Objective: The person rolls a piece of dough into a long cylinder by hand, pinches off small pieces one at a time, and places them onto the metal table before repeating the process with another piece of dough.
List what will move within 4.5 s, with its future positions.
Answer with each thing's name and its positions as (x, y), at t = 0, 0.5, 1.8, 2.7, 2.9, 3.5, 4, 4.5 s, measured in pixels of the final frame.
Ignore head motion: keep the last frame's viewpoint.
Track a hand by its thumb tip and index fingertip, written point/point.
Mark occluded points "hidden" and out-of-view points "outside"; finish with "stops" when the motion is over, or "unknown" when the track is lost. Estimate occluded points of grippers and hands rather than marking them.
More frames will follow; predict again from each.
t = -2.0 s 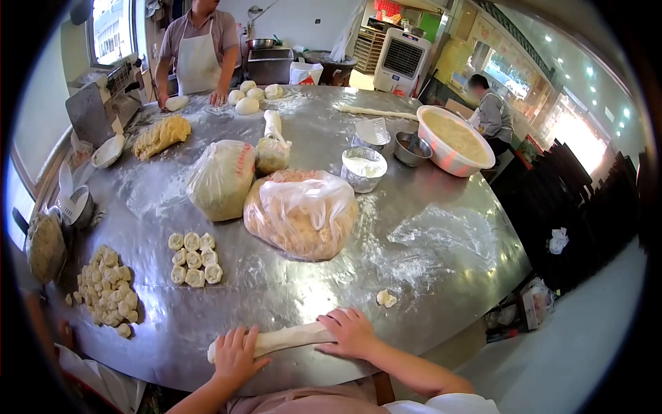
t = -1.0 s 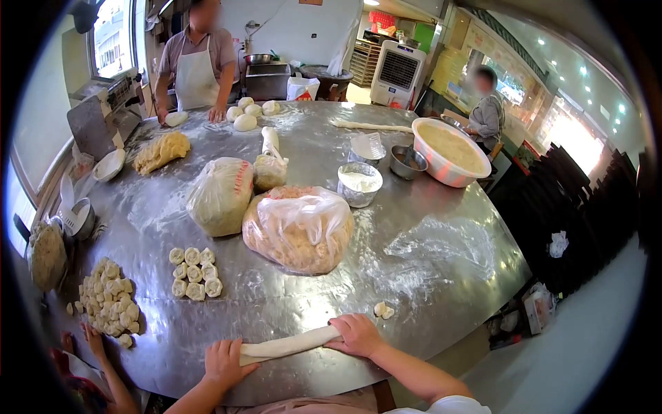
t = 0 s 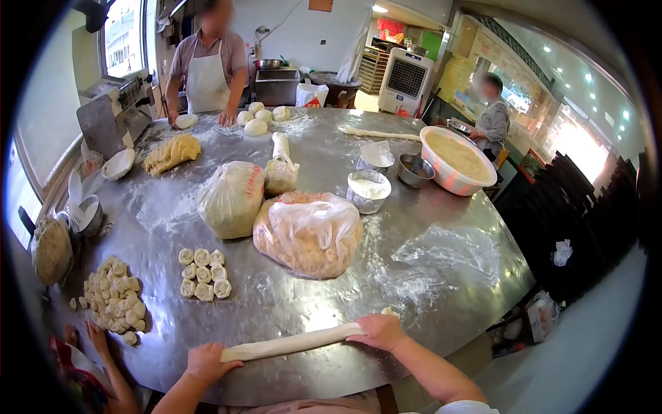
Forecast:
long white dough roll: (293, 344) (296, 343) (281, 337) (285, 357) (277, 340) (271, 351) (274, 345) (277, 362)
left hand: (242, 367)/(221, 353) (280, 335)/(267, 316) (238, 333)/(225, 317) (243, 367)/(225, 351) (239, 355)/(220, 349) (277, 338)/(254, 319) (260, 327)/(241, 313) (257, 366)/(238, 350)
right hand: (348, 339)/(365, 327) (272, 324)/(277, 299) (315, 312)/(328, 295) (334, 359)/(342, 337) (330, 337)/(347, 327) (282, 318)/(288, 302) (300, 322)/(314, 304) (330, 352)/(342, 331)

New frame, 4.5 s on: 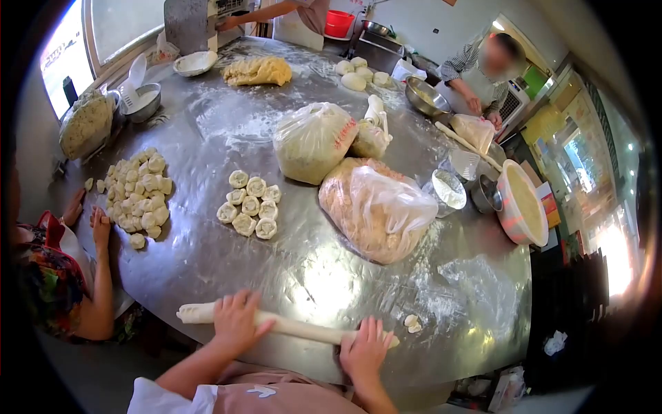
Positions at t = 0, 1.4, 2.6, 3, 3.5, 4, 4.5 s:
long white dough roll: (290, 327) (285, 306) (456, 299) (464, 280) (437, 303) (333, 294) (317, 314)
left hand: (269, 325)/(256, 300) (225, 296)/(219, 270) (434, 259)/(437, 250) (415, 275)/(429, 270) (403, 304)/(402, 289) (261, 307)/(253, 290) (254, 315)/(247, 296)
right hand: (344, 337)/(366, 321) (355, 325)/(366, 306) (482, 321)/(490, 317) (484, 328)/(489, 318) (461, 311)/(472, 307) (374, 300)/(386, 289) (378, 327)/(394, 319)

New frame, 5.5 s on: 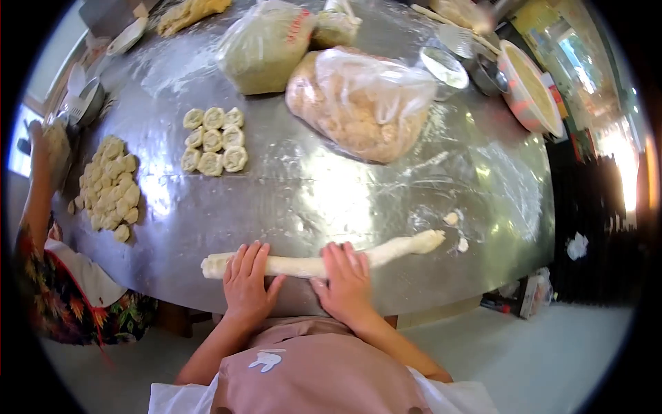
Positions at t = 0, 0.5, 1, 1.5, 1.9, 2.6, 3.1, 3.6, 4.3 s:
long white dough roll: (316, 267) (305, 260) (303, 242) (288, 260) (291, 252) (284, 244) (273, 253) (274, 254) (277, 262)
left hand: (279, 277)/(264, 248) (249, 267)/(232, 240) (231, 247)/(215, 218) (205, 260)/(182, 250) (223, 264)/(210, 235) (287, 264)/(274, 235) (263, 277)/(252, 241) (242, 270)/(228, 253) (197, 271)/(183, 254)
right hand: (312, 273)/(328, 243) (342, 262)/(357, 235) (361, 252)/(373, 224) (351, 263)/(370, 251) (358, 263)/(368, 236) (289, 261)/(294, 232) (319, 264)/(317, 236) (332, 257)/(339, 240) (368, 268)/(377, 242)

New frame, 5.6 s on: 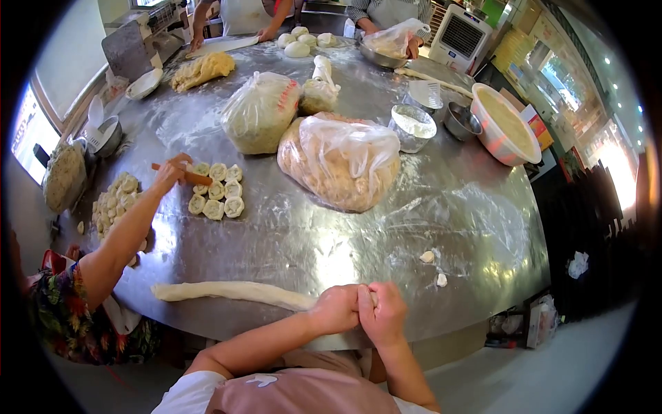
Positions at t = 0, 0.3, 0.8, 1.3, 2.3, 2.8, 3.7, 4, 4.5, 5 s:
long white dough roll: (269, 295) (269, 295) (261, 294) (250, 293) (238, 294) (237, 297) (234, 296) (233, 302) (223, 300) (233, 301)
small dough piece: hidden (398, 271) (378, 263) stops
small dough piece: hidden hidden hidden (354, 283) (326, 257) (326, 257) (326, 257) (326, 257) (326, 257) hidden
small dough piece: hidden hidden hidden hidden (336, 284) (346, 266) hidden hidden (336, 269) hidden
small dough piece: hidden hidden hidden hidden hidden hidden (328, 269) (320, 254) (316, 256) hidden
left hand: (364, 308)/(368, 301) (369, 324)/(374, 314) (355, 305)/(362, 262) (351, 302)/(351, 294) (335, 298)/(335, 287) (337, 294)/(329, 251) (326, 302)/(324, 293) (323, 293)/(314, 251) (307, 300)/(306, 279) (329, 305)/(323, 295)
right hand: (360, 288)/(369, 289) (384, 265)/(391, 269) (341, 293)/(350, 286) (346, 274)/(355, 277) (323, 278)/(332, 277) (348, 259)/(360, 239) (318, 262)/(330, 261) (326, 261)/(337, 243) (288, 282)/(295, 277) (324, 250)/(336, 252)

